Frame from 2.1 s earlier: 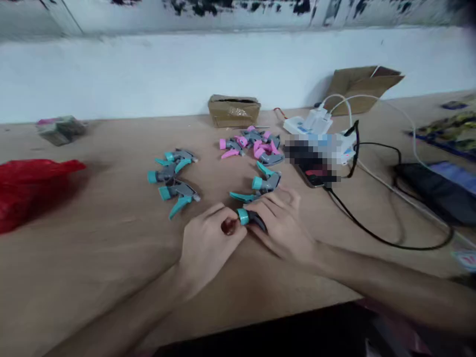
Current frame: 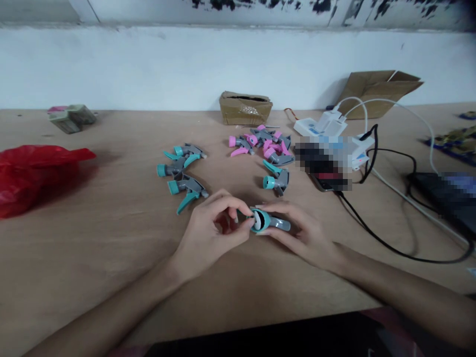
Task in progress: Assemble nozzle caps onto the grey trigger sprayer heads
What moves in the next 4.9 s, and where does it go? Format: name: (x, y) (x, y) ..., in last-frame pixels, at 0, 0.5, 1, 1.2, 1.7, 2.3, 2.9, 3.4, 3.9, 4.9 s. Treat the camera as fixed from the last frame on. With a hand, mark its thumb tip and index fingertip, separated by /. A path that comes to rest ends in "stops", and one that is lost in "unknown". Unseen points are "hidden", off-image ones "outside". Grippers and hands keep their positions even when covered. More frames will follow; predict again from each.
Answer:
teal and grey trigger sprayer head: (269, 221) (268, 221) (267, 220) (267, 221) (265, 217) (258, 223) (178, 175) (207, 173) stops
teal and grey trigger sprayer head: (277, 179) (277, 179) (277, 179) (277, 179) (277, 179) (277, 179) (279, 183) (275, 185) (262, 200) (258, 205)
left hand: (250, 222)/(249, 218) (249, 228)/(253, 223) (249, 226)/(253, 222) (250, 225)/(254, 223) (248, 221)/(253, 219) (259, 231)/(256, 217) (173, 180)/(165, 167) (257, 206)/(258, 195) (259, 212)/(259, 206) (260, 217)/(261, 213)
right hand: (266, 233)/(259, 211) (266, 234)/(259, 214) (263, 231)/(257, 215) (263, 229)/(258, 215) (262, 227)/(259, 214) (255, 236)/(254, 215) (269, 201)/(277, 173) (270, 193)/(269, 183) (265, 216)/(258, 199) (263, 222)/(254, 209)

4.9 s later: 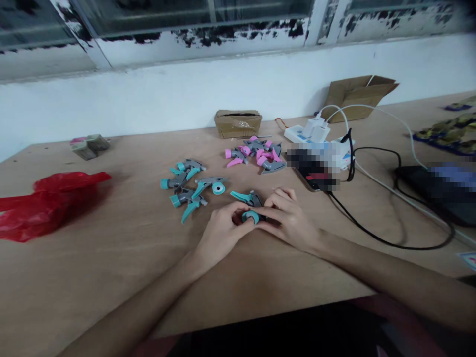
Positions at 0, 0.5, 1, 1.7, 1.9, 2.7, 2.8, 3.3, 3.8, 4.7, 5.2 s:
teal and grey trigger sprayer head: (252, 209) (248, 210) (256, 211) (262, 213) (264, 213) (258, 211) (258, 211) stops
small white washer: hidden hidden hidden hidden (246, 210) (253, 214) (254, 215) (255, 218) (256, 218) hidden hidden
left hand: (254, 219)/(255, 216) (248, 220)/(252, 216) (250, 218)/(252, 212) (248, 220)/(253, 221) (240, 214)/(245, 215) (247, 213)/(247, 214) (247, 214)/(249, 215) (249, 222)/(252, 219) (250, 222)/(255, 220) (252, 224)/(254, 221) (252, 219)/(254, 220)
right hand: (257, 224)/(248, 212) (256, 221)/(247, 212) (255, 220)/(254, 215) (258, 221)/(253, 211) (258, 219)/(259, 210) (256, 222)/(251, 208) (257, 222)/(251, 208) (258, 225)/(252, 211) stops

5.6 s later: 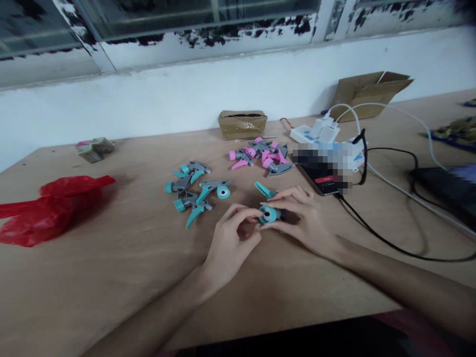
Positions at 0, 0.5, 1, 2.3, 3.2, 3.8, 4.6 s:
teal and grey trigger sprayer head: (271, 209) (264, 218) (188, 191) (196, 186) stops
pink and grey trigger sprayer head: (241, 157) (241, 157) (241, 157) (271, 217) (278, 231) (274, 231) (269, 232)
left hand: (256, 229)/(267, 221) (272, 236)/(260, 219) (202, 190)/(194, 183) (276, 218)/(265, 204) (269, 235)/(268, 226) (267, 229)/(265, 226) (259, 225)/(261, 225)
right hand: (268, 225)/(264, 207) (269, 231)/(260, 217) (269, 225)/(270, 202) (267, 240)/(265, 200) (266, 240)/(253, 212) (263, 236)/(251, 213) (260, 232)/(249, 213)

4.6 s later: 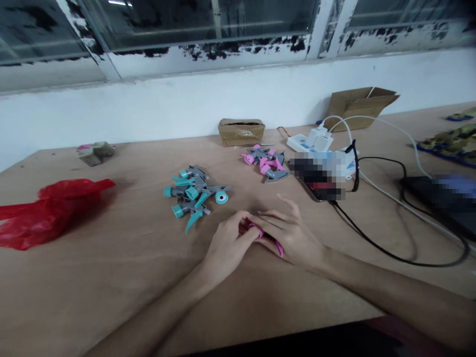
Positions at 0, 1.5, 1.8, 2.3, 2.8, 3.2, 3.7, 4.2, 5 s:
pink and grey trigger sprayer head: (266, 237) (277, 221) (281, 220) (279, 228) (279, 230) (279, 231) (277, 235) (278, 233) (269, 223)
small white washer: hidden (250, 221) (257, 209) (263, 225) (263, 228) (264, 228) hidden hidden hidden
left hand: (257, 230)/(259, 231) (248, 224)/(249, 232) (253, 213)/(257, 219) (260, 227)/(255, 239) (259, 233)/(260, 228) (258, 233)/(259, 227) (258, 235)/(259, 236) (261, 233)/(263, 232) (245, 219)/(257, 228)
right hand: (257, 237)/(247, 218) (269, 220)/(264, 209) (266, 224)/(265, 210) (264, 233)/(259, 217) (263, 237)/(259, 223) (264, 237)/(260, 220) (262, 238)/(258, 224) (262, 237)/(260, 225) (257, 229)/(251, 210)

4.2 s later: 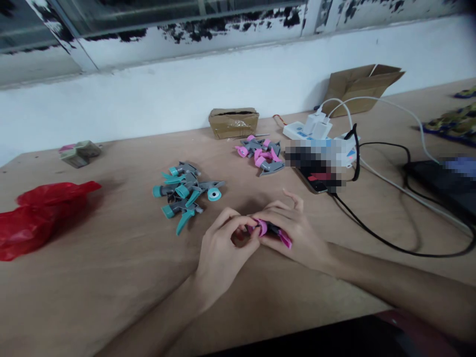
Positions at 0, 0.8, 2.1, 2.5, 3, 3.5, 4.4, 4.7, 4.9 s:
pink and grey trigger sprayer head: (272, 230) (265, 218) (209, 187) (218, 179) stops
pink and grey trigger sprayer head: hidden hidden (238, 152) (238, 152) (243, 149) (271, 220) (260, 231) stops
left hand: (254, 231)/(257, 230) (235, 219)/(250, 226) (246, 229)/(257, 239) (245, 227)/(255, 239) (238, 222)/(249, 235) (246, 221)/(244, 212) (251, 229)/(251, 224) stops
right hand: (255, 236)/(253, 223) (251, 226)/(244, 207) (195, 212)/(194, 169) (244, 153)/(238, 147) (237, 152)/(235, 142) (266, 219)/(254, 205) (252, 233)/(238, 218) (252, 232)/(239, 217) (254, 232)/(240, 221)

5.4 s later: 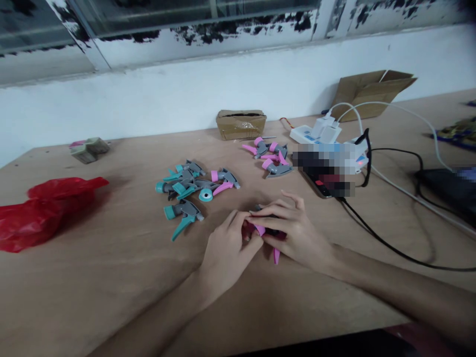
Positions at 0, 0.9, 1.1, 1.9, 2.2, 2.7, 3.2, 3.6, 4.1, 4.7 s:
pink and grey trigger sprayer head: (269, 234) (271, 226) (283, 209) (276, 228) stops
small white washer: hidden (254, 219) (246, 207) (260, 223) (261, 225) (263, 225) (262, 224) hidden hidden hidden
left hand: (255, 233)/(257, 227) (246, 225)/(249, 232) (240, 211)/(243, 218) (257, 223)/(252, 234) (254, 226)/(249, 229) (255, 232)/(260, 229) (257, 230)/(260, 227) (258, 231)/(257, 227) (252, 230)/(255, 229) (257, 232)/(257, 229)
right hand: (262, 233)/(249, 224) (266, 223)/(260, 211) (271, 215)/(269, 200) (263, 239)/(257, 216) stops

